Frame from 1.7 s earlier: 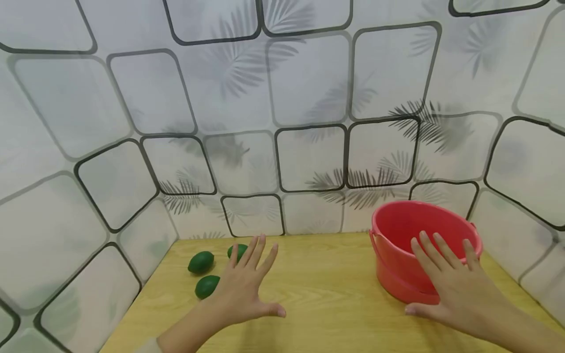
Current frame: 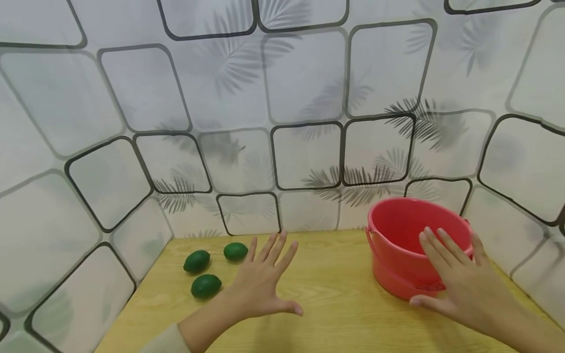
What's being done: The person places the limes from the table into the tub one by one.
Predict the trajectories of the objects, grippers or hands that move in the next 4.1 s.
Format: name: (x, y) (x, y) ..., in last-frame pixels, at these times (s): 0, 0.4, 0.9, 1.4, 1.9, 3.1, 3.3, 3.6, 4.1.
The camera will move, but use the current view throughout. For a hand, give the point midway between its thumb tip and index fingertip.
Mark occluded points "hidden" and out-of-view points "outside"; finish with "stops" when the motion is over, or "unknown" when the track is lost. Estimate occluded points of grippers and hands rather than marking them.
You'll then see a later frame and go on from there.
left hand: (300, 274) (306, 274) (311, 272) (318, 271) (327, 270) (344, 267) (346, 266) (348, 268) (352, 262)
right hand: (413, 267) (417, 267) (417, 266) (421, 266) (425, 266) (438, 265) (441, 266) (439, 265) (444, 266)

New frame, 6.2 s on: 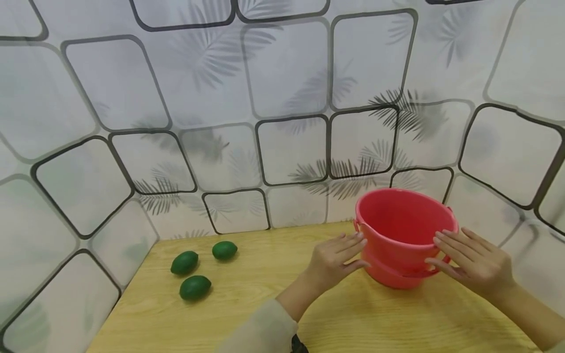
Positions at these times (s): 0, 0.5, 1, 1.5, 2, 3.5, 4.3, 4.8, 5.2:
pink plastic bucket: (404, 237) (404, 237) (404, 237) (404, 237) (404, 236) (392, 238) (392, 240) (388, 241) (385, 242)
left hand: (367, 254) (380, 248) (390, 248) (396, 245) (395, 241) (381, 242) (376, 243) (372, 245) (370, 246)
right hand: (431, 250) (435, 244) (440, 239) (449, 236) (450, 240) (433, 241) (428, 245) (424, 246) (422, 247)

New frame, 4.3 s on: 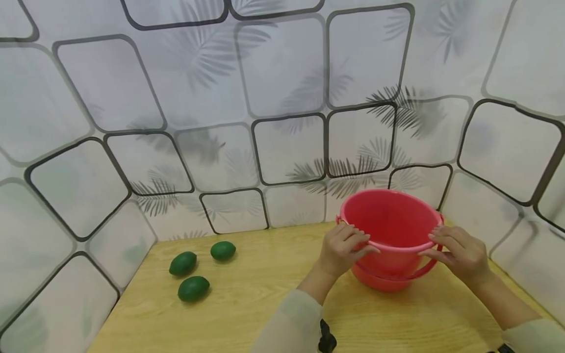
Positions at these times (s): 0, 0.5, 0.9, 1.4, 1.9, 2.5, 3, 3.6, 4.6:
pink plastic bucket: (389, 239) (386, 240) (383, 242) (382, 242) (380, 244) (376, 246) (373, 246) (369, 248) (363, 253)
left hand: (374, 243) (370, 245) (368, 246) (366, 247) (363, 249) (359, 252) (357, 254) (351, 258) (344, 264)
right hand: (426, 244) (423, 246) (420, 246) (419, 247) (416, 250) (412, 253) (409, 253) (405, 257) (398, 263)

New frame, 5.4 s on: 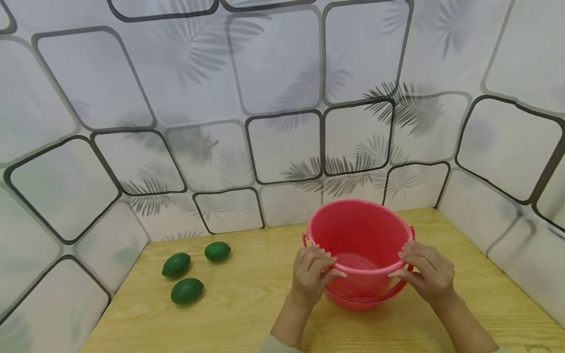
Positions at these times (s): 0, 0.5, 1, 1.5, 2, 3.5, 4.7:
pink plastic bucket: (358, 254) (351, 256) (343, 257) (332, 260) (327, 263) (314, 271) (314, 270)
left hand: (340, 265) (331, 268) (322, 269) (310, 275) (306, 279) (292, 290) (294, 295)
right hand: (396, 264) (388, 269) (379, 268) (366, 270) (362, 272) (349, 283) (348, 288)

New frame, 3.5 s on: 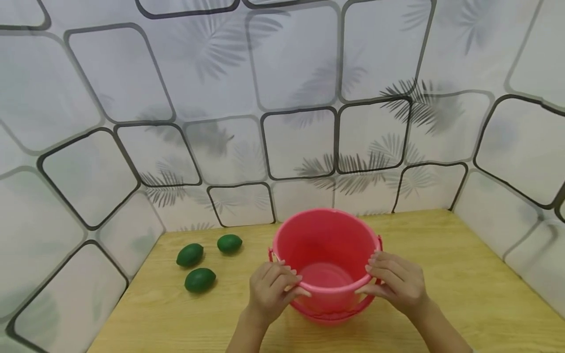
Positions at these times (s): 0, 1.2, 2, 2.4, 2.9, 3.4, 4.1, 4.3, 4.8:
left hand: (304, 283) (305, 289) (304, 291) (300, 289) (290, 281) (277, 275) (266, 278) (262, 278) (255, 279)

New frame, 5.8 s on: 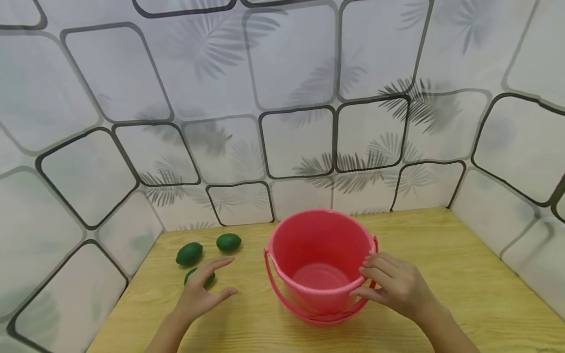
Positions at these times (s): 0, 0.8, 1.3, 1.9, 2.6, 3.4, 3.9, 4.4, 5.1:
green lime: (200, 278) (200, 278) (200, 278) (200, 278) (201, 278) (201, 277) (200, 278) (201, 275) (209, 266)
left hand: (235, 274) (221, 270) (215, 265) (208, 265) (210, 276) (209, 274) (208, 276) (209, 273) (219, 266)

